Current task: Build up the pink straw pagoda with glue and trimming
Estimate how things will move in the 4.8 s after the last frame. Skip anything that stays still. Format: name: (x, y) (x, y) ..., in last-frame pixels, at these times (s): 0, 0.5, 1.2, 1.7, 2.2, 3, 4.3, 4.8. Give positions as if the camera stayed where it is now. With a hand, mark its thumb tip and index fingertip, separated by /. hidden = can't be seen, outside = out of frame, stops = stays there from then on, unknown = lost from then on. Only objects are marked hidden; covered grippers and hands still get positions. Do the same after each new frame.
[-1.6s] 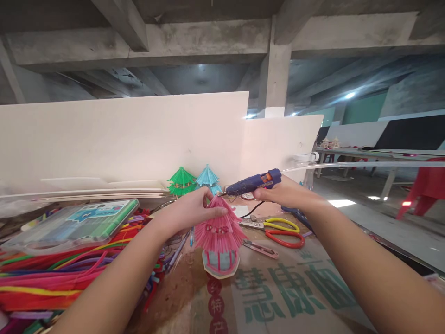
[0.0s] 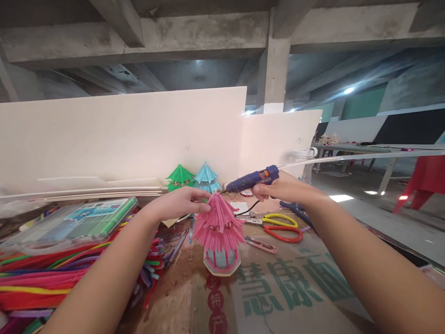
blue hot glue gun: (252, 179) (256, 175) (260, 168) (258, 173) (253, 178) stops
left hand: (214, 209)/(217, 208) (209, 199)/(209, 201) (221, 208)/(210, 203) (213, 210)/(215, 200) (220, 209)/(212, 204) (218, 209)/(214, 204) (213, 209)/(215, 204) (213, 206)/(217, 204)
right hand: (249, 190)/(249, 195) (253, 181)/(259, 194) (261, 174)/(255, 191) (263, 179)/(253, 192) (252, 186)/(260, 201) (251, 187)/(261, 197) (251, 187)/(259, 193) (253, 185)/(268, 199)

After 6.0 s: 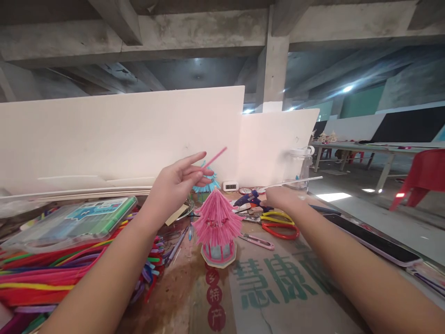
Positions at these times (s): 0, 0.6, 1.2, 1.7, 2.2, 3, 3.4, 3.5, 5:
short pink straw piece: (212, 161) (214, 183) (218, 182) (219, 185) (219, 187) (217, 187) stops
left hand: (206, 171)/(205, 154) (218, 186)/(226, 176) (216, 182)/(211, 192) (220, 184)/(216, 194) (216, 196)/(213, 182) (217, 188)/(222, 188) (216, 188)/(219, 188) (216, 188)/(219, 188) (215, 193)/(214, 191)
right hand: (259, 199)/(262, 196) (222, 188)/(220, 186) (231, 178)/(226, 185) (225, 184)/(221, 191) (229, 183)/(223, 189) (227, 190)/(220, 193) (229, 188)/(223, 192) (229, 189)/(223, 192) (220, 191)/(214, 189)

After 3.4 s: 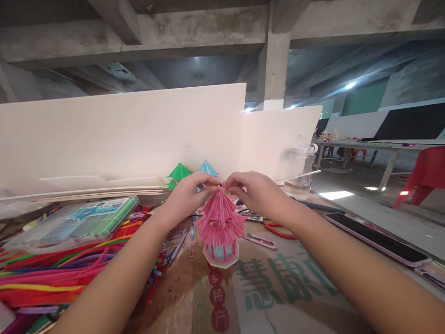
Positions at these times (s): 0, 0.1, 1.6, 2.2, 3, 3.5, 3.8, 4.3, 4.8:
pink straw pagoda: (220, 228) (220, 228) (219, 230) (220, 230) (224, 231) (225, 234) (223, 233) (217, 239) (217, 241)
left hand: (218, 187)/(221, 187) (218, 188)/(221, 188) (217, 192)/(216, 190) (219, 193)/(219, 193) (219, 191)/(222, 191) (217, 192)/(230, 185) (219, 193)/(227, 190) (214, 194)/(213, 197) (216, 194)/(212, 198)
right hand: (231, 187)/(225, 191) (231, 188)/(225, 192) (222, 190)/(216, 189) (224, 189)/(214, 192) (224, 191)/(219, 194) (227, 186)/(223, 189) (225, 188)/(220, 191) (222, 194)/(219, 199) (222, 196)/(220, 200)

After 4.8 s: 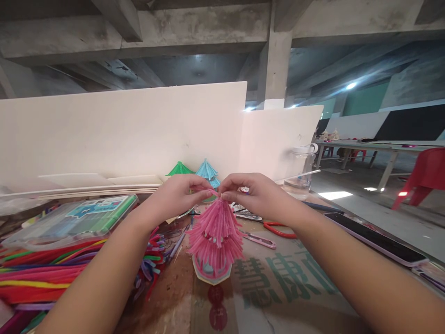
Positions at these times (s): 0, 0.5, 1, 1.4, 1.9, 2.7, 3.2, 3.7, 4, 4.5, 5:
pink straw pagoda: (216, 239) (218, 238) (216, 239) (217, 241) (219, 247) (230, 258) (230, 257) (231, 258) stops
short pink straw piece: (217, 194) (204, 191) (208, 186) (219, 188) (233, 183) (244, 186) (229, 202) stops
left hand: (216, 192)/(211, 197) (216, 193)/(211, 201) (219, 189)/(219, 191) (221, 192)/(223, 195) (222, 192)/(224, 195) (223, 196)/(227, 195) (224, 203)/(228, 205) (226, 204)/(229, 202) (225, 206)/(230, 205) (230, 206)/(232, 207) (229, 205)/(230, 197)
right hand: (221, 195)/(219, 199) (229, 194)/(225, 198) (230, 186)/(219, 185) (222, 194)/(220, 198) (227, 191)/(231, 197) (237, 193)/(235, 195) (239, 198)/(241, 208) (236, 201)/(242, 206) (239, 202)/(244, 207) (238, 205)/(246, 210) (240, 195)/(234, 203)

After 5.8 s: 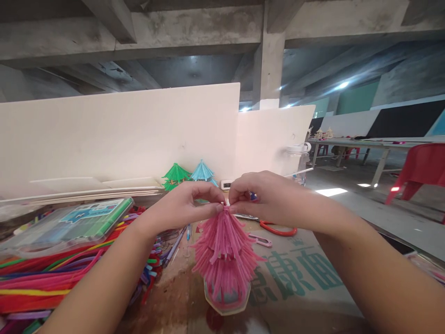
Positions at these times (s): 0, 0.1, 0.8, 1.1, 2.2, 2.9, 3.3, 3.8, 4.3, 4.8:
short pink straw piece: (226, 206) (226, 206) (226, 206) (226, 205) (224, 202) (212, 183) (215, 190) (219, 200) stops
left hand: (222, 208)/(225, 207) (220, 209)/(225, 208) (224, 206)/(225, 209) (221, 210)/(225, 208) (224, 206)/(225, 208) (212, 184)/(215, 186) (214, 191)/(205, 190) (221, 199)/(228, 197) (222, 204)/(224, 208) (217, 198)/(214, 206)
right hand: (232, 206)/(234, 211) (231, 206)/(232, 213) (231, 204)/(233, 213) (236, 207)/(231, 213) (222, 201)/(224, 209) (225, 187)/(225, 196) (231, 173)/(240, 188) (224, 200)/(220, 205) (220, 203)/(223, 210) (222, 205)/(227, 210)

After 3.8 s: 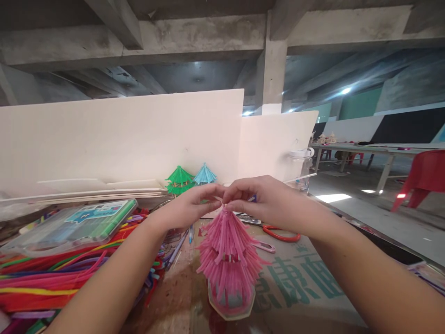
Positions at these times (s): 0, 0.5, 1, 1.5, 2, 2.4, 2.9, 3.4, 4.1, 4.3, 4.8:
pink straw pagoda: (229, 263) (229, 264) (227, 259) (231, 261) (233, 263) (234, 264) (234, 263) (234, 264) (230, 238) (218, 247) (219, 243)
short pink straw piece: (224, 203) (223, 206) (223, 205) (220, 195) (219, 201) (223, 195) (236, 194) (233, 206) (223, 198) (220, 196) (218, 195)
left hand: (225, 203)/(233, 201) (227, 207)/(228, 211) (222, 201)/(219, 209) (231, 207)/(226, 211) (230, 204)/(237, 208) (234, 210)/(236, 214) (236, 213)/(234, 213) (237, 211)/(236, 212) (225, 201)/(223, 201) (221, 199)/(219, 200) (221, 198)/(219, 199)
right hand: (229, 204)/(225, 208) (225, 207)/(228, 213) (227, 208)/(231, 213) (233, 205)/(228, 209) (227, 210)/(217, 204) (227, 205)/(227, 212) (235, 201)/(233, 204) (243, 203)/(241, 210) (233, 197)/(227, 204) (231, 195)/(222, 202) (227, 196)/(227, 202)

